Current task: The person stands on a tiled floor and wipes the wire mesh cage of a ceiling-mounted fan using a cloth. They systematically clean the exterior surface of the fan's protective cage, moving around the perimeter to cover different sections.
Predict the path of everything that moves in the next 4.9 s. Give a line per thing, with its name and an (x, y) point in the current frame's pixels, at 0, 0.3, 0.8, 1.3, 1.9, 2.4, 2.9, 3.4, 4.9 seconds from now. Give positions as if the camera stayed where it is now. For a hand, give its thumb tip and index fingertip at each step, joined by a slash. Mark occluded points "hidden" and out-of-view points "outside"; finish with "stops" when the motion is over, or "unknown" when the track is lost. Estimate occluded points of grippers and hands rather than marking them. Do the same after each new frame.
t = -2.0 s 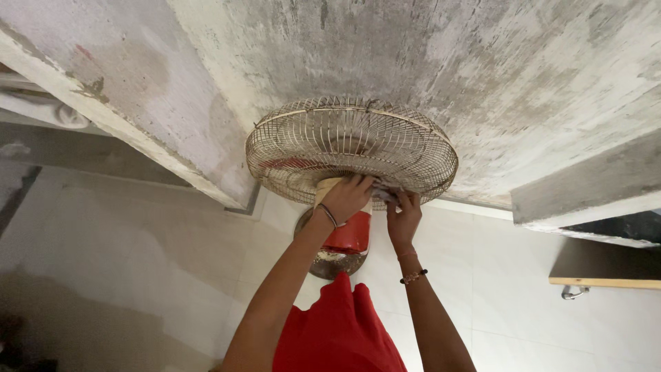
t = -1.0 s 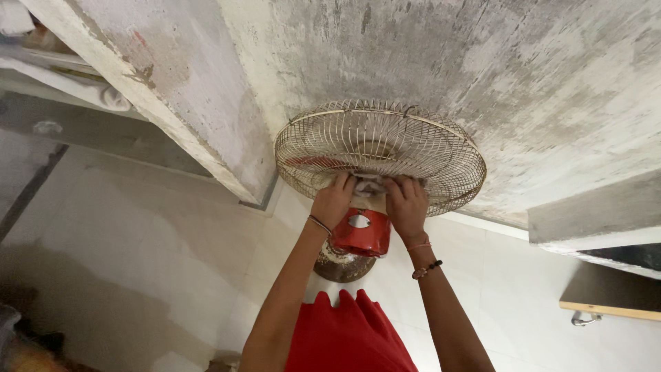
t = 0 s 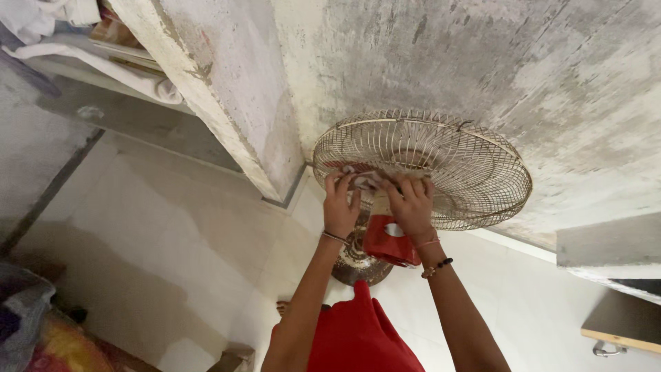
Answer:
brown and white patterned cloth: (365, 179) (345, 177) (352, 187) (334, 182) (328, 187) (338, 186) (349, 189) (388, 173) (437, 190)
left hand: (357, 190)/(351, 173) (338, 186)/(332, 174) (351, 195)/(344, 190) (333, 189)/(326, 183) (326, 195)/(321, 191) (340, 193)/(332, 189) (340, 195)/(332, 190) (373, 180)/(373, 161) (415, 195)/(418, 185)
right hand: (387, 189)/(384, 179) (365, 188)/(355, 174) (364, 201)/(358, 187) (345, 196)/(336, 178) (339, 199)/(330, 186) (349, 198)/(344, 189) (366, 201)/(359, 188) (421, 185)/(408, 173) (456, 205)/(450, 195)

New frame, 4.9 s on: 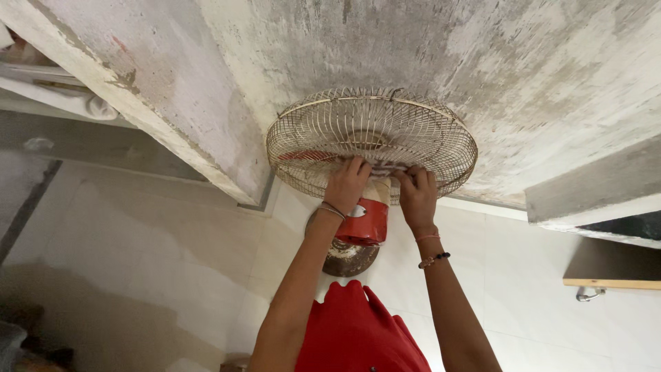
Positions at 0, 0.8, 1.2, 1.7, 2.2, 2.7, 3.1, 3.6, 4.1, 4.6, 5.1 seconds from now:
brown and white patterned cloth: (384, 168) (419, 157) (422, 159) (412, 173) (410, 167) (401, 112) (386, 141) (407, 120) (403, 121) (386, 137) (351, 106)
left hand: (365, 176)/(367, 166) (403, 164)/(407, 155) (406, 168)/(409, 160) (397, 177)/(399, 171) (392, 174)/(396, 164) (381, 126)/(380, 118) (366, 164)/(370, 154) (388, 130)/(386, 123) (381, 140)/(392, 121) (363, 155)/(375, 136) (328, 132)/(335, 107)
right hand: (404, 180)/(396, 171) (439, 176)/(438, 167) (433, 176)/(435, 163) (421, 185)/(420, 173) (425, 186)/(424, 176) (429, 131)/(423, 115) (409, 157)/(404, 145) (435, 142)/(430, 124) (432, 137)/(425, 121) (417, 152)/(404, 137) (375, 120)/(364, 102)

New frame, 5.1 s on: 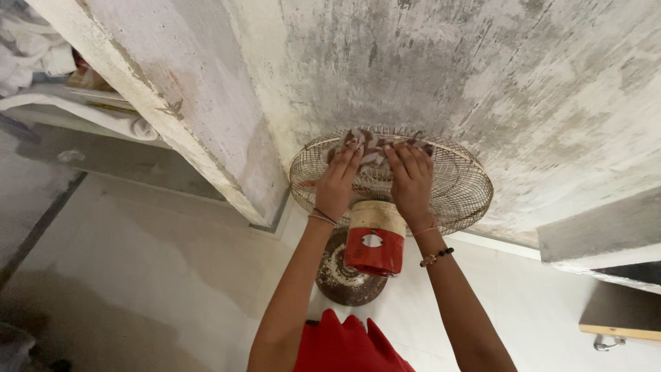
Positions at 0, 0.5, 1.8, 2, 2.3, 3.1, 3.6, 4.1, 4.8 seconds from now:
brown and white patterned cloth: (374, 149) (367, 183) (334, 184) (332, 188) (326, 178) (307, 183) (299, 183) (293, 174) (315, 192)
left hand: (350, 170)/(359, 148) (346, 197)/(357, 178) (320, 206)/(326, 185) (329, 206)/(324, 186) (320, 191)/(318, 173) (302, 197)/(293, 181) (291, 190)/(283, 174) (290, 189)/(284, 183) (311, 202)/(301, 190)
right hand: (396, 163)/(388, 147) (392, 198)/(382, 186) (350, 200)/(340, 185) (352, 203)/(341, 190) (337, 189)/(327, 176) (324, 201)/(314, 190) (317, 198)/(309, 189) (296, 186)/(288, 174) (330, 205)/(323, 195)

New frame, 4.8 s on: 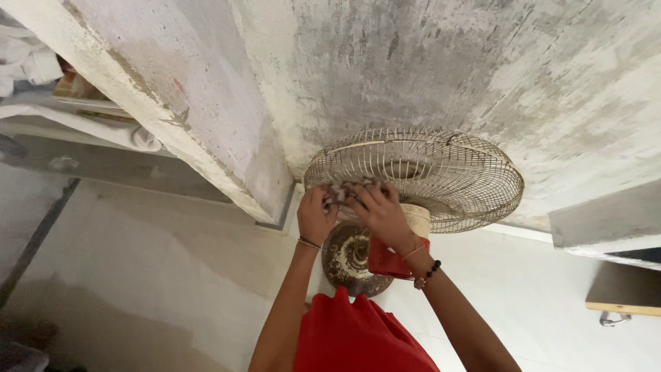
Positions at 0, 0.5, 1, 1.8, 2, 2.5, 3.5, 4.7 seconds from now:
brown and white patterned cloth: (342, 194) (421, 153) (426, 167) (505, 169) (503, 176) (518, 183) (498, 198) (505, 200)
left hand: (336, 204)/(326, 192) (401, 163)/(407, 143) (404, 176)/(417, 160) (481, 182)/(498, 165) (480, 190)/(494, 174) (498, 191)/(514, 180) (467, 208)/(497, 198) (498, 209)/(511, 202)
right hand: (359, 208)/(351, 198) (445, 173)/(436, 160) (445, 185)/(441, 176) (510, 187)/(513, 177) (509, 192)/(511, 187) (523, 199)/(530, 192) (511, 213)/(513, 201) (510, 218)/(516, 207)

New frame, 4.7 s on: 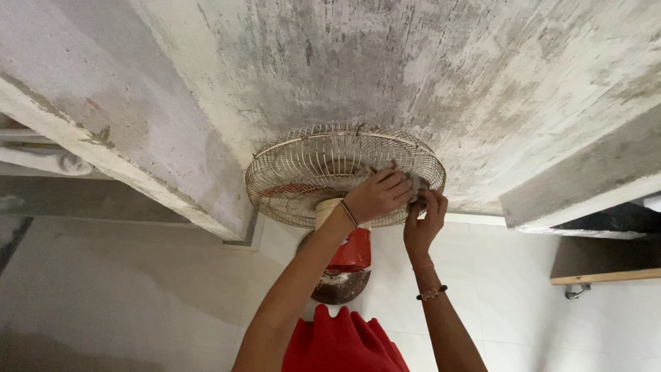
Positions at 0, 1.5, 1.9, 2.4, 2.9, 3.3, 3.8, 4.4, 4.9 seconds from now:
brown and white patterned cloth: (411, 184) (316, 162) (321, 179) (275, 157) (295, 194) (255, 179) (273, 197) (239, 190) (259, 208)
left hand: (407, 193)/(414, 185) (300, 172)/(306, 157) (311, 191)/(315, 180) (261, 172)/(264, 152) (281, 204)/(284, 194) (246, 187)/(244, 172) (261, 208)/(261, 196) (236, 205)/(229, 187) (253, 219)/(246, 203)
right hand: (421, 200)/(422, 189) (338, 171)/(327, 161) (340, 189)/(331, 181) (295, 163)/(284, 153) (316, 202)/(304, 192) (276, 185)/(262, 172) (293, 207)/(280, 194) (251, 201)/(236, 186) (277, 221)/(267, 209)

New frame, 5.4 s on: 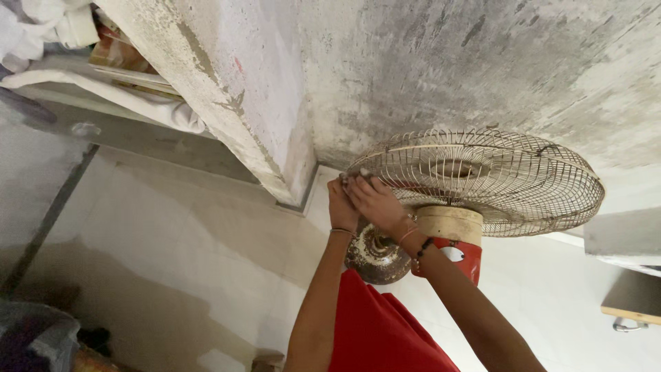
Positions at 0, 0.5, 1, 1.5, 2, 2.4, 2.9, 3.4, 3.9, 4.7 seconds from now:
brown and white patterned cloth: (350, 182) (375, 205) (447, 194) (449, 206) (514, 207) (519, 207) (508, 216) (557, 210) (530, 214) (549, 206)
left hand: (355, 187)/(345, 177) (366, 215)/(361, 196) (423, 196)/(428, 186) (424, 209)/(434, 196) (484, 212)/(495, 197) (486, 218)/(499, 198) (480, 222)/(491, 205) (527, 212)/(545, 200) (504, 219)/(519, 205) (519, 209)/(534, 195)
right hand: (362, 201)/(348, 181) (391, 220)/(380, 206) (476, 204)/(467, 194) (473, 224)/(464, 208) (536, 217)/(532, 214) (541, 218)/(539, 208) (530, 226)/(527, 216) (570, 222)/(575, 213) (545, 224)/(549, 216) (561, 221)/(565, 211)

